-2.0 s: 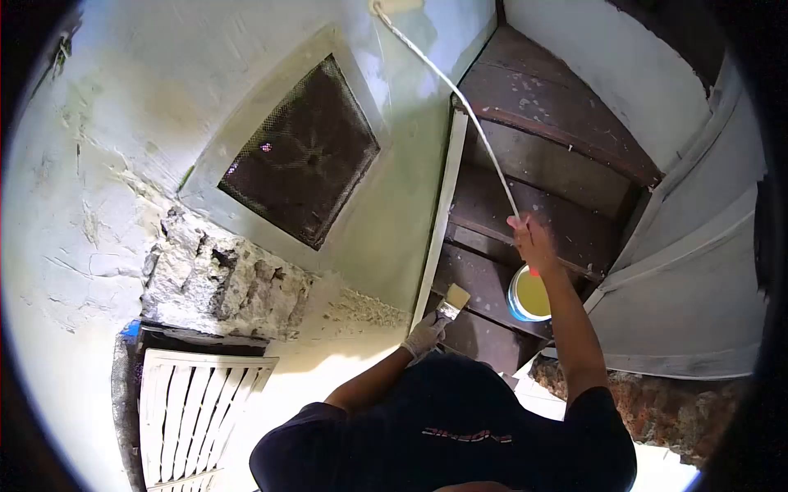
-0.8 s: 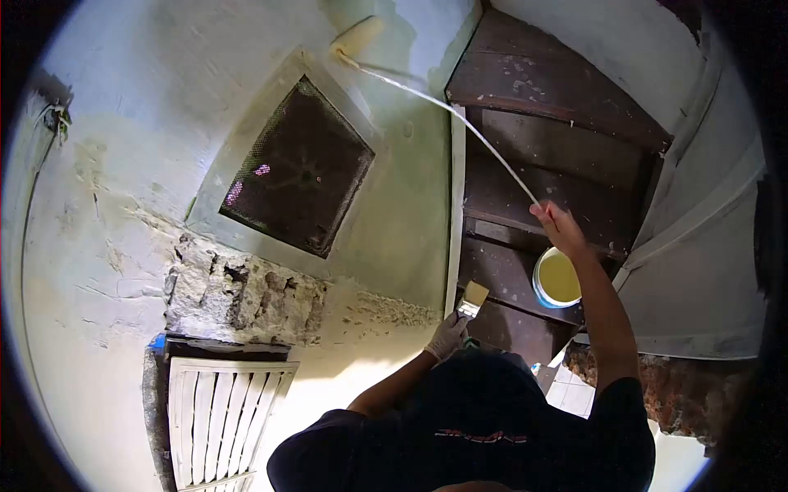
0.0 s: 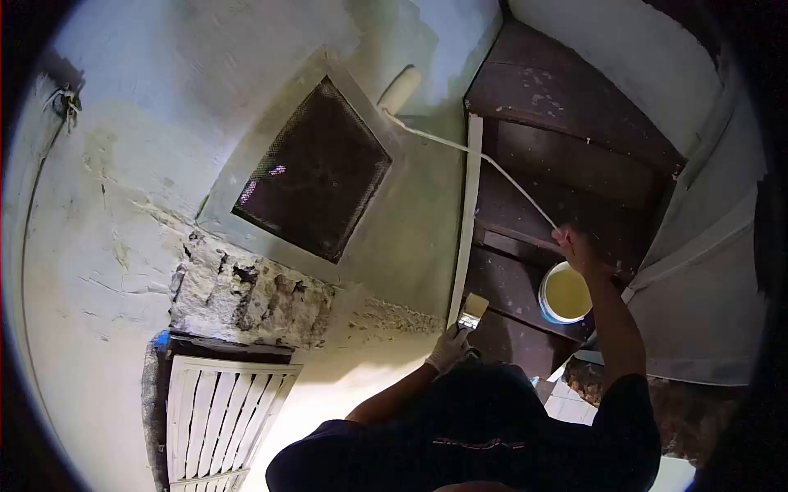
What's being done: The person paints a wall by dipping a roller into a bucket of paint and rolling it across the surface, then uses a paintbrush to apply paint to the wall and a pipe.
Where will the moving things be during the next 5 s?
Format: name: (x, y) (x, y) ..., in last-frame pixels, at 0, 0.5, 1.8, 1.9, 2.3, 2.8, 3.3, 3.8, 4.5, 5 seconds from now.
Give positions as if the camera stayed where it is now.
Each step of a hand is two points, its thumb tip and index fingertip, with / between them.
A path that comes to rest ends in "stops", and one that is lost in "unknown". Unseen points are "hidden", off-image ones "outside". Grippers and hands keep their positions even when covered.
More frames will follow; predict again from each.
long paint roller with red handle: (483, 156) (469, 116) (492, 191) (489, 187) (465, 27) (464, 78) (448, 78) (430, 51) (383, 53) (428, 142)
paintbrush with purple handle: (467, 322) (466, 322) (467, 321) (465, 322) (467, 319) (465, 312) (469, 307) (462, 309) (453, 311) (454, 313)
left hand: (467, 330)/(470, 333) (466, 330)/(468, 335) (468, 330)/(470, 334) (466, 331)/(467, 335) (467, 327)/(471, 327) (467, 320)/(471, 322) (468, 317)/(471, 318) (461, 318)/(465, 320) (455, 322)/(457, 325) (455, 319)/(459, 322)
right hand: (558, 232)/(561, 232) (547, 209)/(548, 206) (567, 273)/(568, 270) (565, 271)/(564, 269) (569, 148)/(564, 154) (551, 188)/(548, 195) (529, 187)/(526, 192) (506, 163)/(496, 175) (417, 155)/(401, 170) (473, 264)/(464, 283)

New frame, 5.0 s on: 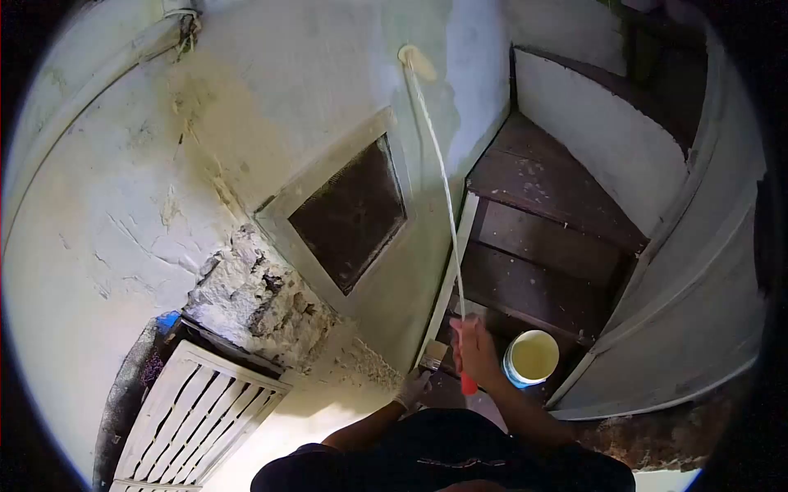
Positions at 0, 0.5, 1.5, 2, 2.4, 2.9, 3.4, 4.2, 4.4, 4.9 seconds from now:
long paint roller with red handle: (449, 207) (466, 190) (501, 205) (503, 213) (489, 267) (486, 282) (492, 258) (502, 196) (495, 190) (498, 143)
paintbrush with purple handle: (428, 365) (433, 365) (431, 371) (426, 370) (424, 371) (428, 367) (430, 367) (445, 368) stops
right hand: (471, 308)/(459, 326) (481, 292)/(465, 313) (516, 277)/(496, 296) (522, 285)/(508, 308) (510, 336)/(497, 362) (512, 349)/(498, 372) (514, 332)/(497, 341) (516, 263)/(507, 279) (512, 272)/(499, 281) (515, 232)/(498, 238)

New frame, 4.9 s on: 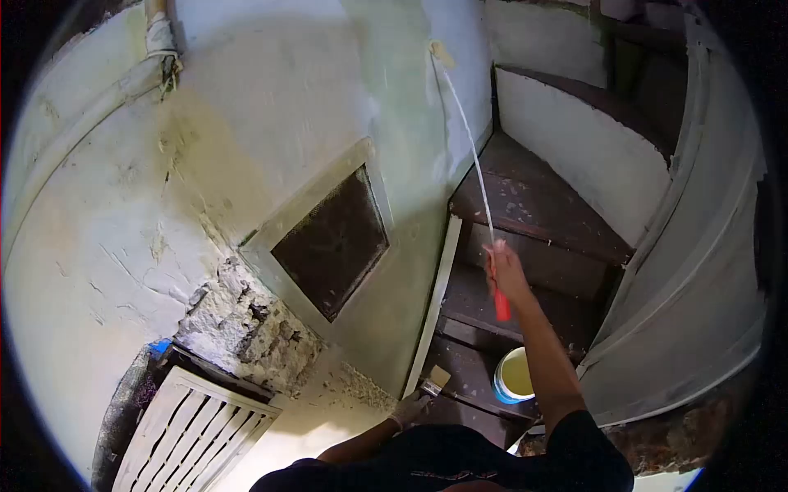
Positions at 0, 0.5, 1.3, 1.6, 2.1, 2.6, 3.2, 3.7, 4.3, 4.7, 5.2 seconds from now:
long paint roller with red handle: (478, 167) (472, 194) (453, 264) (468, 231) (462, 126) (448, 99) (443, 126) (460, 104) (430, 123) (432, 136) (488, 255)
right hand: (496, 255)/(481, 260) (494, 283)/(479, 295) (475, 353)/(464, 358) (498, 333)/(486, 339) (501, 222)/(485, 230) (468, 166)/(454, 196) (469, 231)/(455, 250) (495, 206)/(472, 216) (469, 236)/(453, 246) (460, 233)/(443, 247) (504, 378)/(494, 381)

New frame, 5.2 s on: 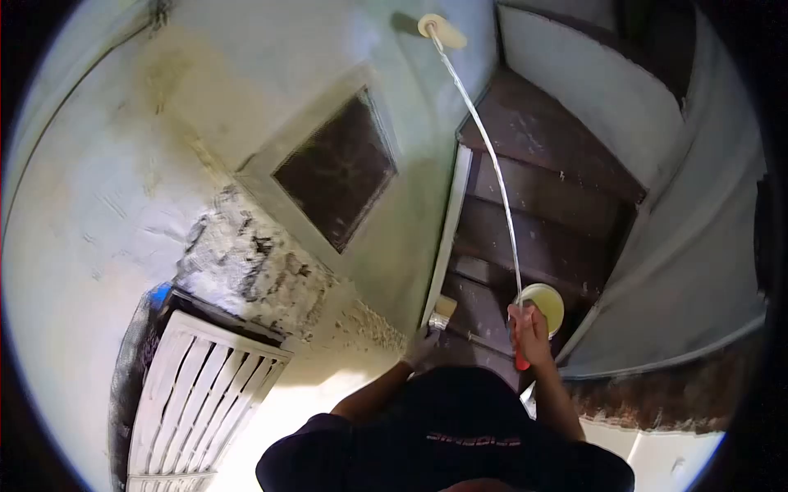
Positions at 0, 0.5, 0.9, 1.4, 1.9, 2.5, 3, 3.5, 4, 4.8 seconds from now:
long paint roller with red handle: (500, 178) (595, 234) (600, 228) (604, 258) (590, 293) (608, 305) (625, 325) (621, 327) (627, 320) (609, 294)
paintbrush with purple handle: (437, 323) (479, 276) (495, 273) (506, 288) (491, 302) (543, 296) (544, 305) (543, 312) (548, 304) (534, 298)
left hand: (437, 332)/(438, 331) (476, 292)/(471, 274) (490, 275)/(505, 275) (509, 293)/(510, 289) (487, 296)/(486, 294) (547, 305)/(542, 300) (547, 314)/(539, 308) (541, 313)/(537, 312) (554, 309)/(546, 309) (543, 306)/(538, 303)
right hand: (522, 310)/(512, 313) (545, 347)/(546, 345) (543, 350)/(543, 347) (538, 370)/(539, 366) (541, 378)/(543, 376) (554, 395)/(554, 398) (552, 406)/(550, 411) (552, 408)/(551, 414) (553, 410)/(553, 412) (552, 405)/(555, 408)

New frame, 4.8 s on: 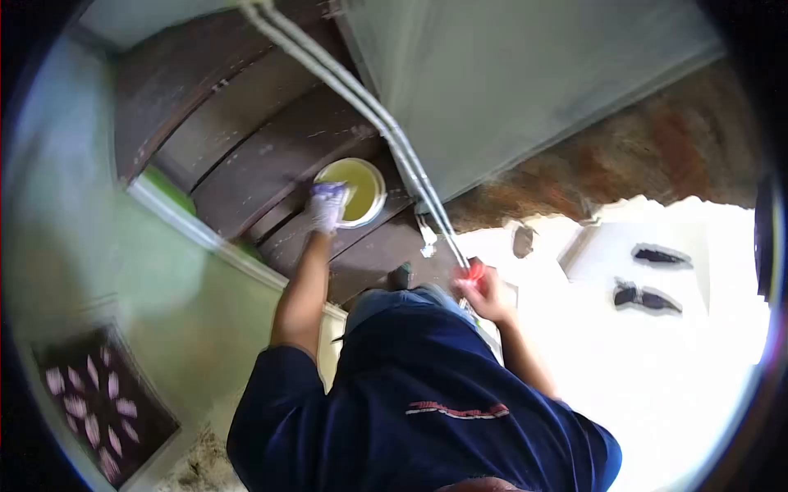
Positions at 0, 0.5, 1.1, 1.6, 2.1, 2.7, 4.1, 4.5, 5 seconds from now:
long paint roller with red handle: (388, 127) (340, 192) (366, 218) (368, 228) (347, 219) (324, 202) (353, 90) (310, 45) (243, 46)
paintbrush with purple handle: (330, 192) (321, 190) (329, 187) (331, 191) (326, 191) (320, 190) (308, 214) (221, 251) (79, 435)
left hand: (346, 190)/(340, 190) (339, 191)/(331, 191) (335, 188)/(324, 186) (340, 190)/(328, 191) (331, 190)/(319, 194) (333, 190)/(321, 195) (298, 218)/(299, 203) (216, 254)/(205, 233) unknown
right hand: (456, 284)/(462, 278) (449, 307)/(453, 294) (446, 310)/(446, 298) (446, 314)/(447, 300) (447, 316)/(447, 300) (451, 316)/(451, 300) (449, 293)/(456, 288) (419, 276)/(427, 272) (393, 241)/(395, 227)

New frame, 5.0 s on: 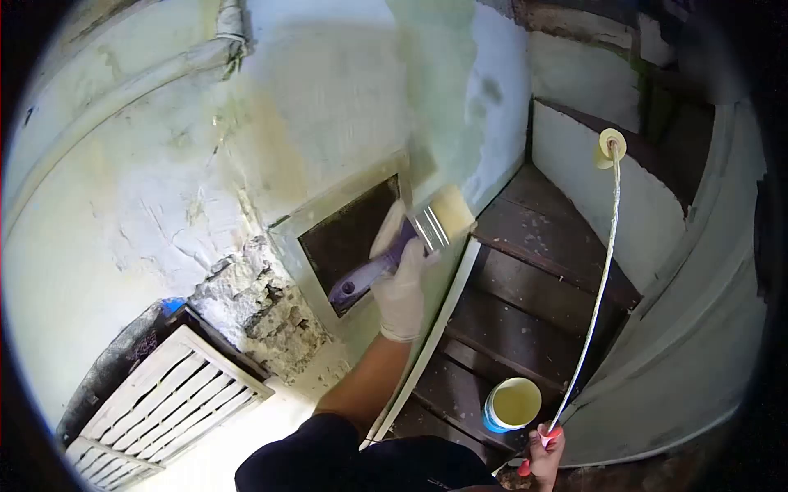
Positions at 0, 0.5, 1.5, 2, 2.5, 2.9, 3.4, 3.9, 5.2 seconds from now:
long paint roller with red handle: (601, 293) (592, 282) (601, 291) (605, 287) (601, 290) (612, 298) (616, 299) (603, 303) (588, 312)
paintbrush with purple handle: (409, 244) outside (420, 10) (350, 56) (411, 10) outside (448, 40) (336, 48) (519, 362)
left hand: (418, 242)/(404, 213) outside outside (341, 19)/(315, 19) (388, 9)/(384, 6) outside (418, 30)/(415, 26) (340, 35)/(341, 9) (519, 375)/(540, 369)
right hand: (534, 432)/(542, 429) (523, 434)/(531, 432) (522, 436)/(536, 434) (525, 430)/(535, 430) (522, 429)/(528, 423) (527, 434)/(539, 433) (528, 435)/(534, 428) (520, 440)/(528, 438) (540, 412)/(534, 410)

